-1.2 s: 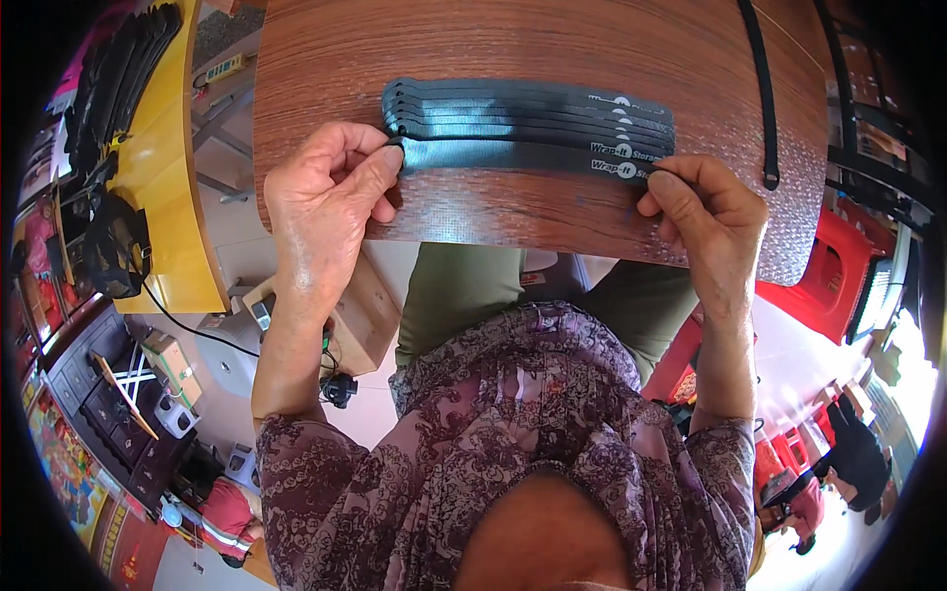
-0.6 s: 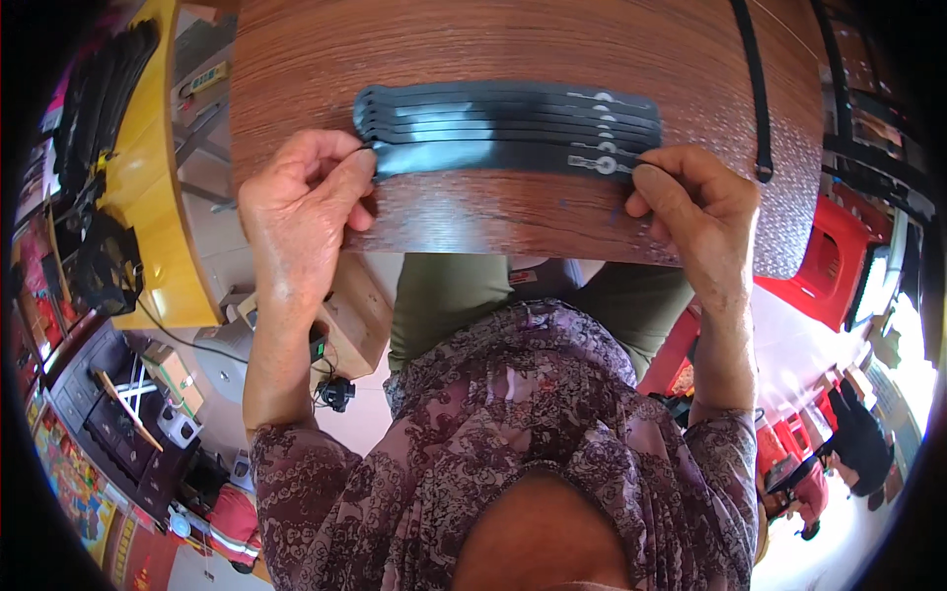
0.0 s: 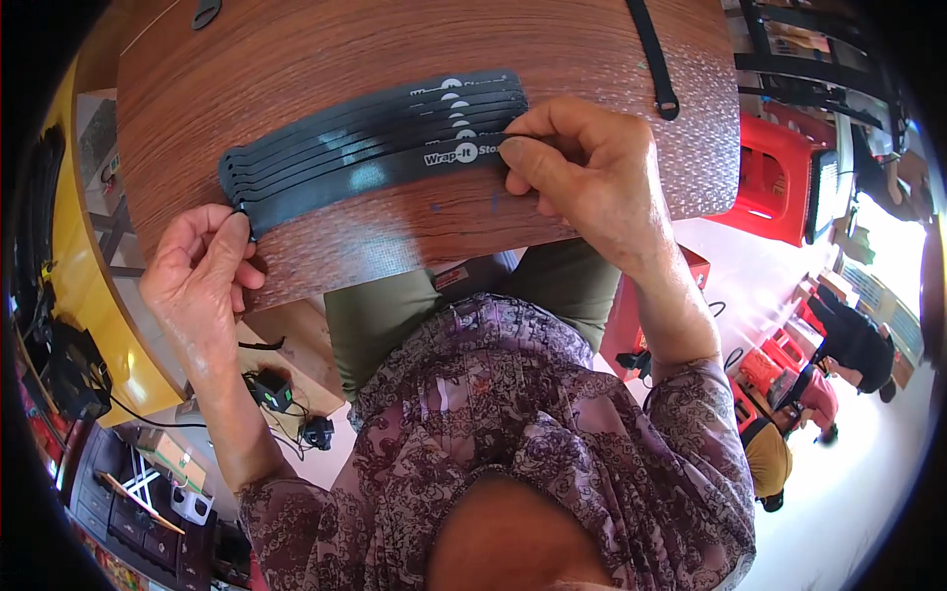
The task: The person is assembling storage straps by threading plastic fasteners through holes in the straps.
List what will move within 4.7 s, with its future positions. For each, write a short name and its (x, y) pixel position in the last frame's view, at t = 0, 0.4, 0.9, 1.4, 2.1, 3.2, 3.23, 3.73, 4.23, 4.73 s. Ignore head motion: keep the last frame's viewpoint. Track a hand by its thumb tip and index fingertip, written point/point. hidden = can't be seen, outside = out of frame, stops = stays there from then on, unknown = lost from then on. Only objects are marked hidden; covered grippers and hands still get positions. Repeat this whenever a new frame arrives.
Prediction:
right hand: (519, 147)/(518, 145) (518, 146)/(517, 141) (529, 145)/(526, 143) (527, 141)/(524, 143) (517, 147)/(518, 146) (513, 149)/(526, 148) (513, 149)/(527, 149) (530, 151)/(536, 146) (533, 147)/(539, 148) (529, 143)/(544, 149)

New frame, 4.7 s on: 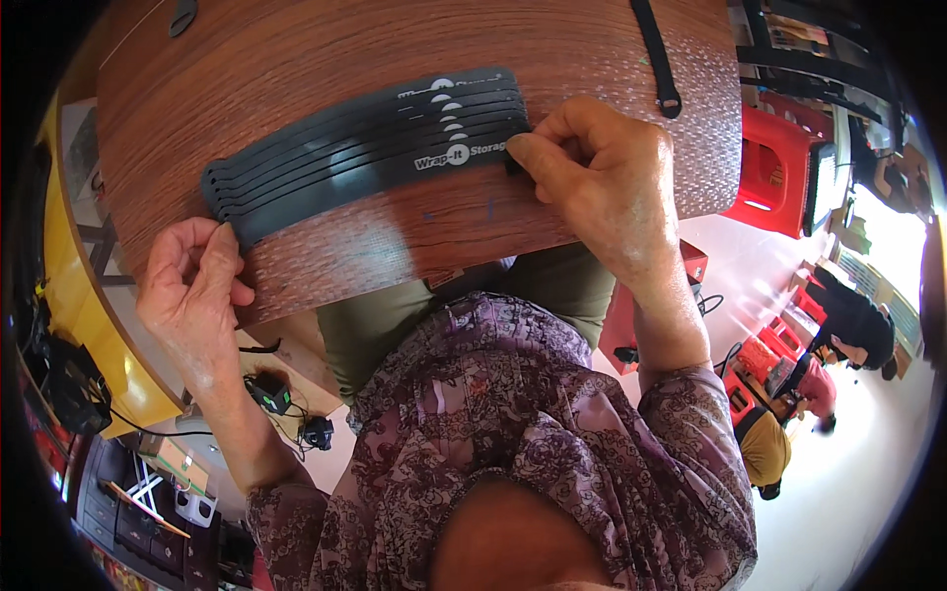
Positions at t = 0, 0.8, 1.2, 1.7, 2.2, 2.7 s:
black strap with buckle: (650, 31) (650, 31) (650, 31) (650, 31) (649, 12) (657, 95)
left hand: (219, 223)/(222, 228) (230, 225)/(217, 229) (218, 263)/(162, 227) (381, 266)/(310, 138) (362, 238)/(326, 166) (656, 232)/(667, 202)
right hand: (525, 144)/(541, 150) (533, 134)/(550, 139) (563, 157)/(587, 120) (451, 247)/(463, 114) (648, 88)/(674, 84) (655, 168)/(667, 169)

